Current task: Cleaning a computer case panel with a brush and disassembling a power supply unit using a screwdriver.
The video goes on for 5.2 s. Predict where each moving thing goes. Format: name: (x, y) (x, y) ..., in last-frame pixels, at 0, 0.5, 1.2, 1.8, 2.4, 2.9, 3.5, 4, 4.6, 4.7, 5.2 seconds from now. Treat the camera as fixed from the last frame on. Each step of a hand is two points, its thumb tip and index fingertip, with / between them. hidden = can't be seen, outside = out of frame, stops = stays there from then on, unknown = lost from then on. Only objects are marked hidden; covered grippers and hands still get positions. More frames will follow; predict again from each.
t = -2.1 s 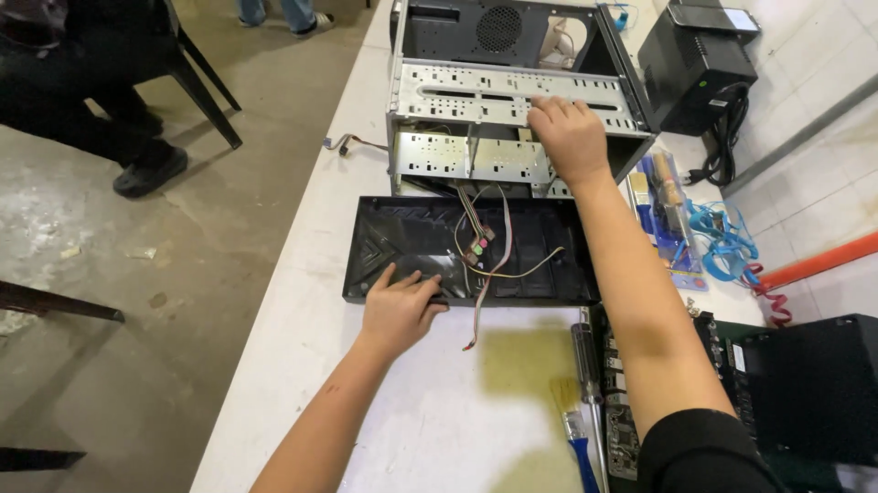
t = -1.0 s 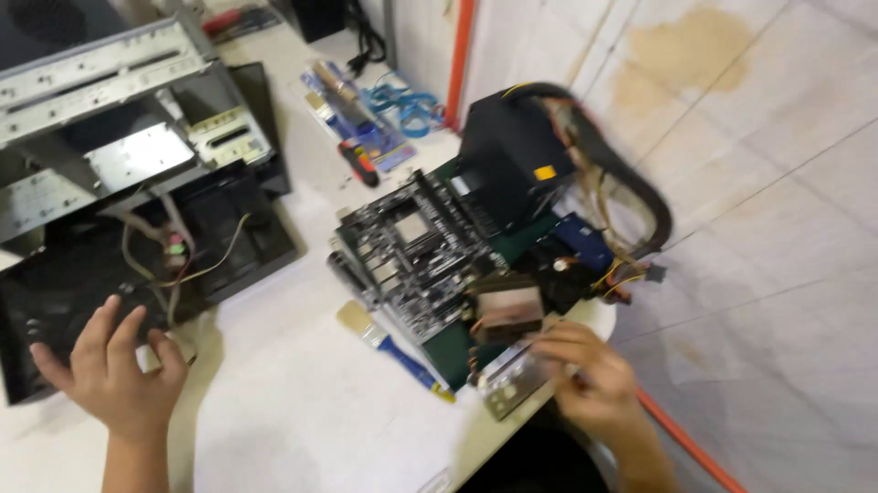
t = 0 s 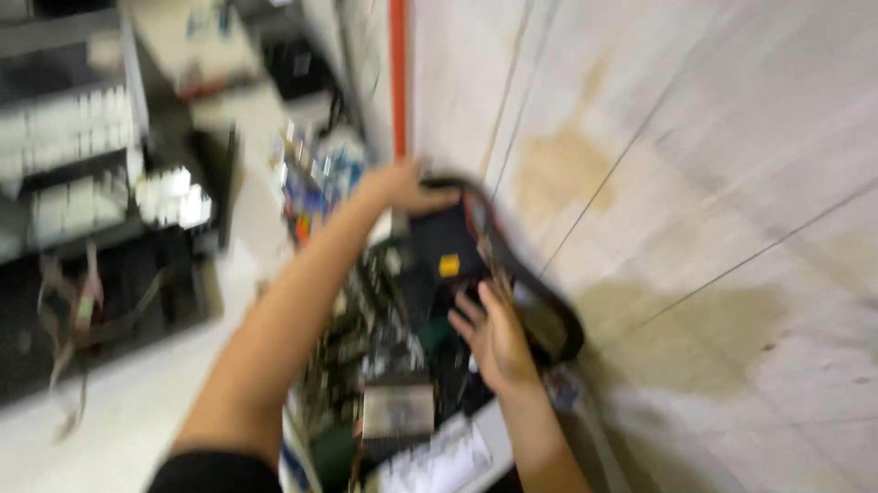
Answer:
black power supply unit with cables: (442, 246) (421, 244) (403, 222) (295, 226) outside outside outside outside outside outside outside
screwdriver with black and clear handle: (261, 387) (261, 387) (261, 387) (261, 387) (261, 387) (261, 387) (261, 387) (261, 387) (261, 387) (261, 387) (295, 381)
left hand: (460, 200)/(430, 181) (407, 189)/(399, 174) (350, 187)/(330, 157) (151, 256)/(180, 219) outside outside outside outside outside outside outside
right hand: (481, 287)/(484, 272) (466, 268)/(451, 256) (433, 329)/(459, 247) (475, 268)/(452, 231) (148, 421)/(116, 378) outside/(93, 477) outside/(191, 489) outside (318, 450)/(323, 446) (313, 445)/(325, 444) (245, 343)/(254, 313)

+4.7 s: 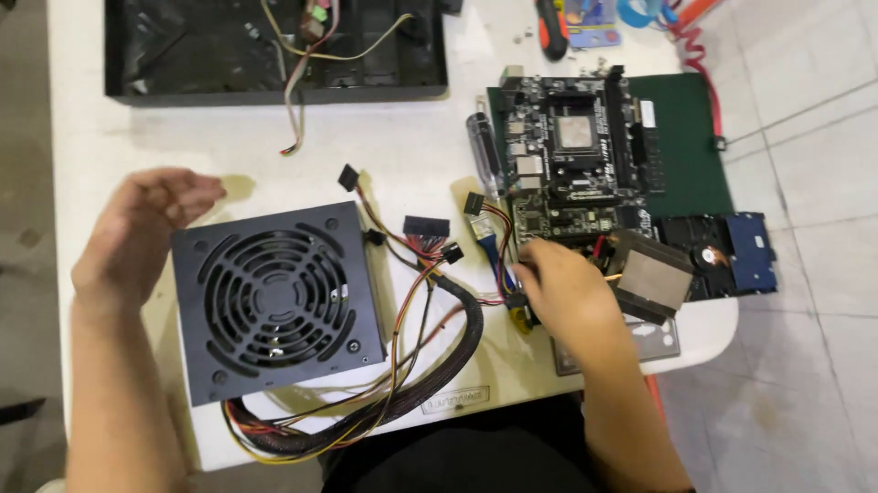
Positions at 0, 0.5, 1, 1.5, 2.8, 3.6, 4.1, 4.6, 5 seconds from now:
screwdriver with black and clear handle: (494, 185) (487, 190) (449, 52) (329, 97) (173, 118) (142, 10) (188, 78) (258, 73) (212, 45)
left hand: (131, 225)/(187, 182) (157, 219)/(189, 179) (162, 216)/(198, 179) (318, 200)/(348, 167) (330, 188)/(333, 184) (307, 206)/(330, 188) (303, 225)/(331, 194) (299, 223)/(328, 191) (307, 223)/(329, 194)
right hand: (521, 261)/(526, 264) (452, 126)/(469, 95) outside outside outside outside outside outside outside

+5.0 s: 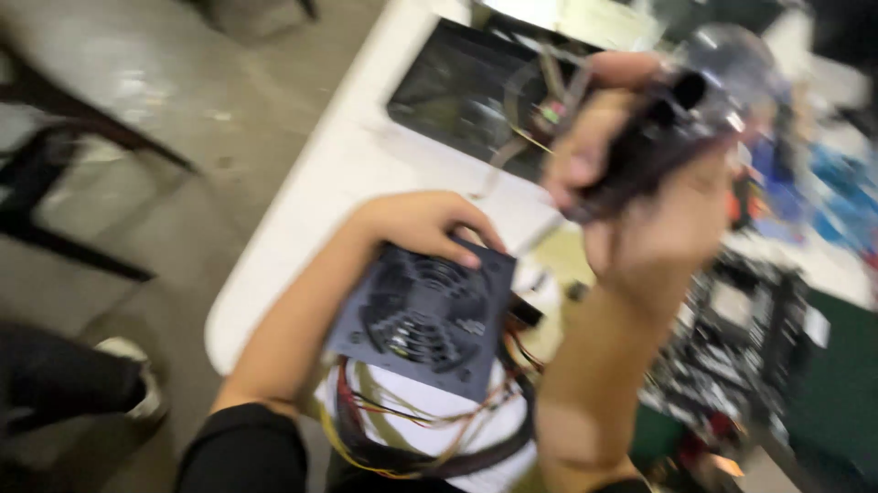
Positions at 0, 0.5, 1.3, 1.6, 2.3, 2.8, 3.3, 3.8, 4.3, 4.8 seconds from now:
screwdriver with black and clear handle: (638, 157) (604, 158) (582, 142) (607, 139) (641, 132) (600, 123) (648, 136) (648, 144) (655, 141) (671, 150)
right hand: (707, 133)/(617, 62) (672, 115)/(678, 33) (637, 146)/(566, 78) (592, 180)/(587, 111) (770, 110)/(662, 52) (660, 81)/(687, 22) (746, 84)/(732, 45) (742, 95)/(723, 55) (758, 90)/(777, 42) (758, 151)/(651, 103)

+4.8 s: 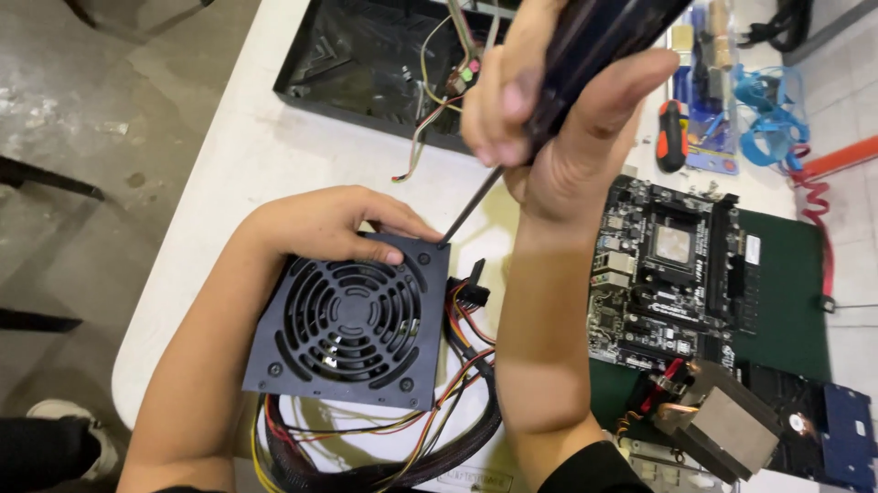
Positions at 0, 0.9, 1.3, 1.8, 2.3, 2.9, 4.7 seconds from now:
screwdriver with black and clear handle: (556, 96) (548, 102) (518, 78) (494, 79) (511, 63) (536, 54) hidden
left hand: (403, 262)/(441, 239) (406, 271)/(441, 247) (405, 262)/(441, 236) (424, 252)/(435, 234) (436, 239)/(431, 224) (440, 245)/(435, 224) (445, 192)/(455, 197)
right hand: (652, 83)/(525, 38) (603, 89)/(471, 64) (606, 44)/outside (578, 62)/(453, 15) outside (532, 31)/outside unknown

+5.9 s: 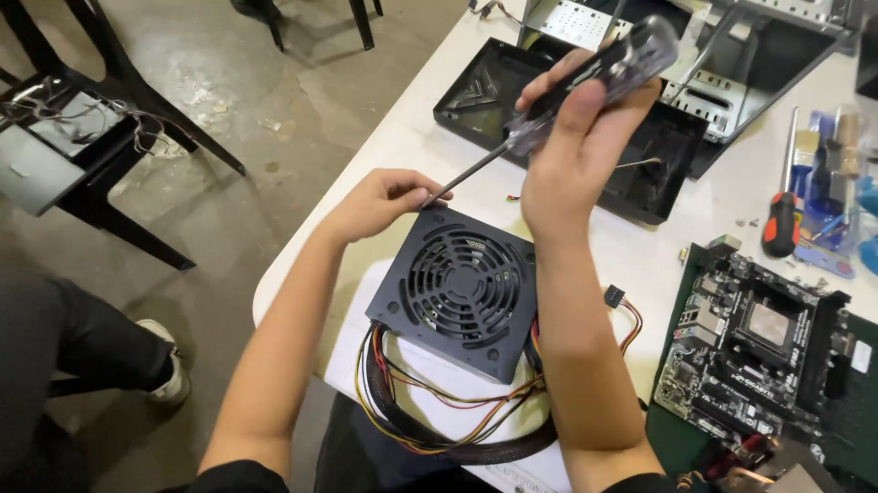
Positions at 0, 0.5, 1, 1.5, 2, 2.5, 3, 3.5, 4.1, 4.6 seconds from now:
screwdriver with black and clear handle: (546, 116) (553, 113) (501, 97) (447, 56) (459, 64) (555, 228) (540, 158) (463, 83) (454, 86) (464, 68)
left hand: (432, 193)/(447, 194) (438, 198)/(445, 201) (440, 197)/(444, 202) (435, 191)/(442, 204) (436, 191)/(440, 205) (438, 193)/(443, 206) (442, 206)/(447, 216) (441, 224)/(439, 230) (438, 225)/(436, 227) (438, 201)/(462, 156)
right hand: (592, 85)/(606, 49) (581, 93)/(605, 48) (528, 67)/(526, 29) (441, 56)/(449, 16) (447, 73)/(472, 15) (555, 256)/(605, 210) (509, 144)/(559, 134) (418, 117)/(473, 31) (406, 66)/(458, 70) (417, 37)/(460, 39)

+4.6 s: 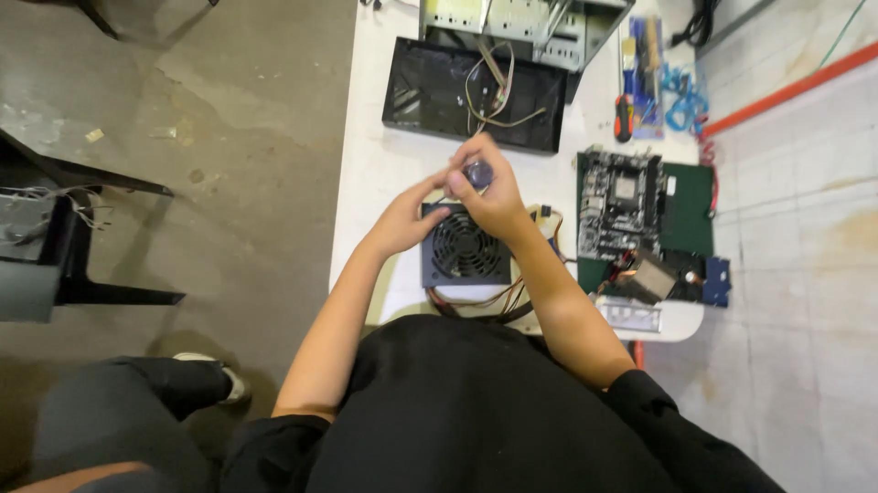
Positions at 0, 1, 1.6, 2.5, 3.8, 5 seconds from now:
screwdriver with black and clear handle: (471, 178) (457, 170) (453, 159) (449, 161) (447, 181) (441, 177)
left hand: (447, 208)/(448, 177) (454, 181)/(461, 168) (456, 178)/(451, 150) (457, 180)/(450, 151) (443, 199)/(447, 189) (427, 205)/(425, 203)
right hand: (451, 176)/(458, 157) (450, 161)/(447, 127) (441, 163)/(447, 128) (433, 179)/(433, 121) (438, 190)/(449, 161) (450, 185)/(458, 147)

